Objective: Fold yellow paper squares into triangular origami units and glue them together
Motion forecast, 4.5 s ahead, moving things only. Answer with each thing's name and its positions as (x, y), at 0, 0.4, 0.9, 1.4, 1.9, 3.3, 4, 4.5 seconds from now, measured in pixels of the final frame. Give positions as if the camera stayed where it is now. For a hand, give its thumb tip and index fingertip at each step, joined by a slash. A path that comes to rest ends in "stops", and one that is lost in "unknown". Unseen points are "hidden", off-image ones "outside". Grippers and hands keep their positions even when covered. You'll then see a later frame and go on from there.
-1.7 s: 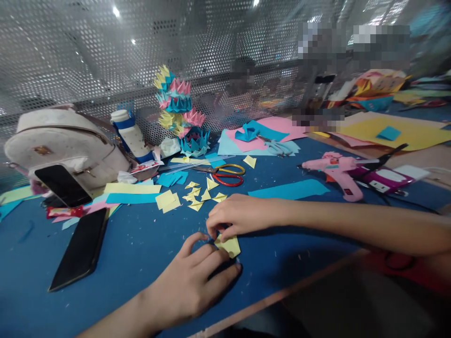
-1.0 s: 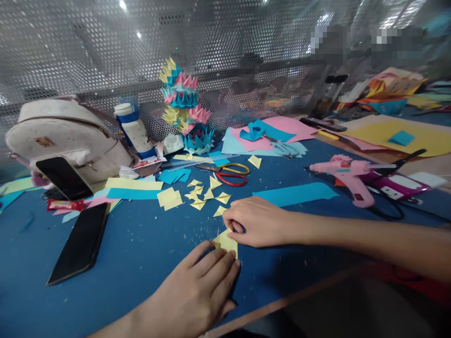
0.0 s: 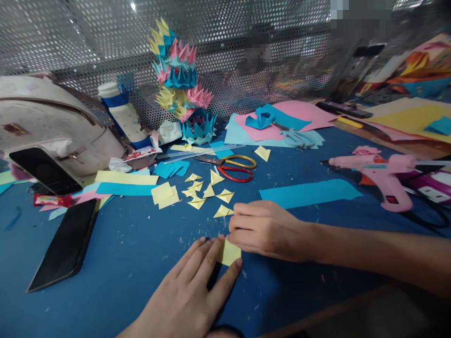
yellow paper origami unit: (229, 252) (229, 251) (231, 255) (230, 255) (230, 256) (214, 260) stops
left hand: outside/(242, 261) outside/(243, 261) outside/(239, 264) (241, 330)/(238, 262) (243, 333)/(237, 261) (208, 246)/(219, 245) (208, 239)/(213, 242) (207, 240)/(214, 245)
right hand: (232, 237)/(240, 241) (239, 243)/(246, 243) (228, 240)/(234, 238) (232, 241)/(234, 241) (235, 250)/(242, 250) (230, 256)/(224, 253) (230, 270)/(222, 258) (231, 271)/(221, 262)

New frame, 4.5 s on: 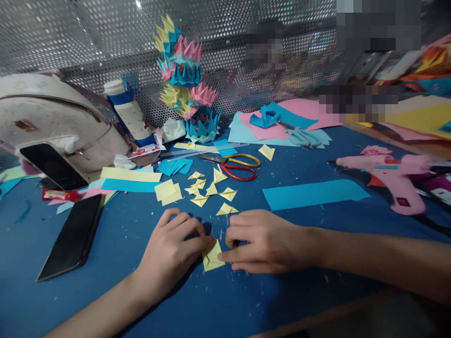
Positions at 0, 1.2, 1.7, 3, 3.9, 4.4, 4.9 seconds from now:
left hand: (210, 237)/(217, 242) (206, 233)/(209, 238) (210, 235)/(210, 242) (213, 247)/(215, 251) (211, 249)/(205, 237) (208, 243)/(204, 246) (210, 242)/(206, 242)
right hand: (234, 268)/(224, 260) (234, 270)/(222, 261) (234, 267)/(221, 259) (232, 266)/(221, 259) (229, 254)/(219, 246) (225, 254)/(219, 243) (223, 252)/(221, 240)

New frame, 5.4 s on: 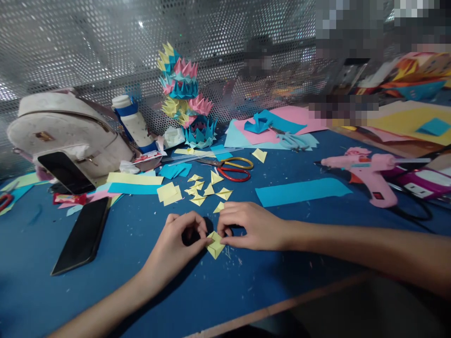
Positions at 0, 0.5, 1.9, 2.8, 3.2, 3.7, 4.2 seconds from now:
left hand: (208, 234)/(206, 236) (210, 239)/(211, 243) (212, 275)/(218, 257) (215, 242)/(215, 246) (208, 237)/(210, 245) (210, 239)/(212, 248) (211, 241)/(211, 249)
right hand: (220, 240)/(225, 239) (223, 239)/(224, 240) (230, 245)/(243, 245) (221, 248)/(221, 241) (220, 238)/(222, 239) stops

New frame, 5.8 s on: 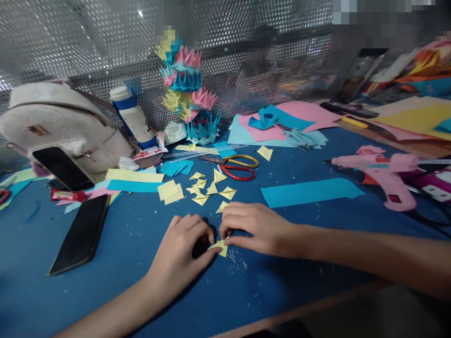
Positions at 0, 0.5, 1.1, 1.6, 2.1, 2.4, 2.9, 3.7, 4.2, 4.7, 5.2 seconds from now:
yellow paper origami unit: (221, 247) (221, 254) (223, 251) (221, 253) (223, 252) (222, 253) (225, 254) (224, 253) (224, 248) (219, 243) (213, 231)
left hand: (219, 243)/(212, 244) (224, 250)/(217, 249) (220, 249)/(218, 252) (223, 279)/(222, 260) (216, 273)/(223, 261) (215, 267)/(222, 262) (218, 269)/(225, 256) (219, 261)/(223, 264) (214, 242)/(215, 248) (217, 243)/(213, 238) (211, 229)/(210, 216)
right hand: (223, 244)/(226, 240) (223, 256)/(229, 247) (224, 251)/(224, 246) (226, 256)/(231, 255) (223, 250)/(231, 249) (224, 249)/(231, 250) (225, 248)/(230, 247) (233, 263)/(231, 255) (225, 253)/(227, 243) (221, 241)/(224, 240) (217, 236)/(219, 234)

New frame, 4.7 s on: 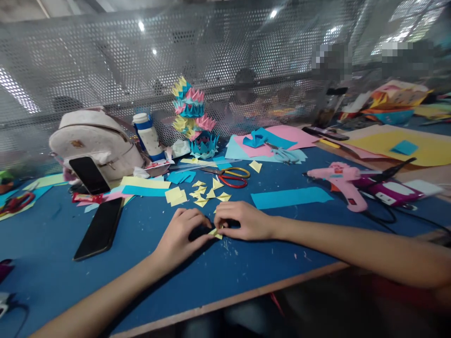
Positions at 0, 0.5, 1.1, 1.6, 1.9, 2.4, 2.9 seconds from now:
yellow paper origami unit: (216, 233) (211, 225) (212, 218) (216, 180) (215, 180) (214, 176) (214, 176)
yellow paper square: (173, 194) (173, 194) (173, 194) (173, 194) (173, 194) (177, 194) (187, 188)
left hand: (215, 233)/(211, 231) (209, 225)/(209, 215) (212, 222)/(211, 212) (188, 194)/(187, 184) (180, 194)/(178, 185) (175, 196)/(179, 189) (179, 189)/(186, 196)
right hand: (217, 231)/(219, 231) (214, 227)/(216, 226) (212, 222)/(214, 220) (216, 180)/(215, 181) (213, 181)/(210, 176) (223, 193)/(216, 200) (219, 198)/(211, 199)

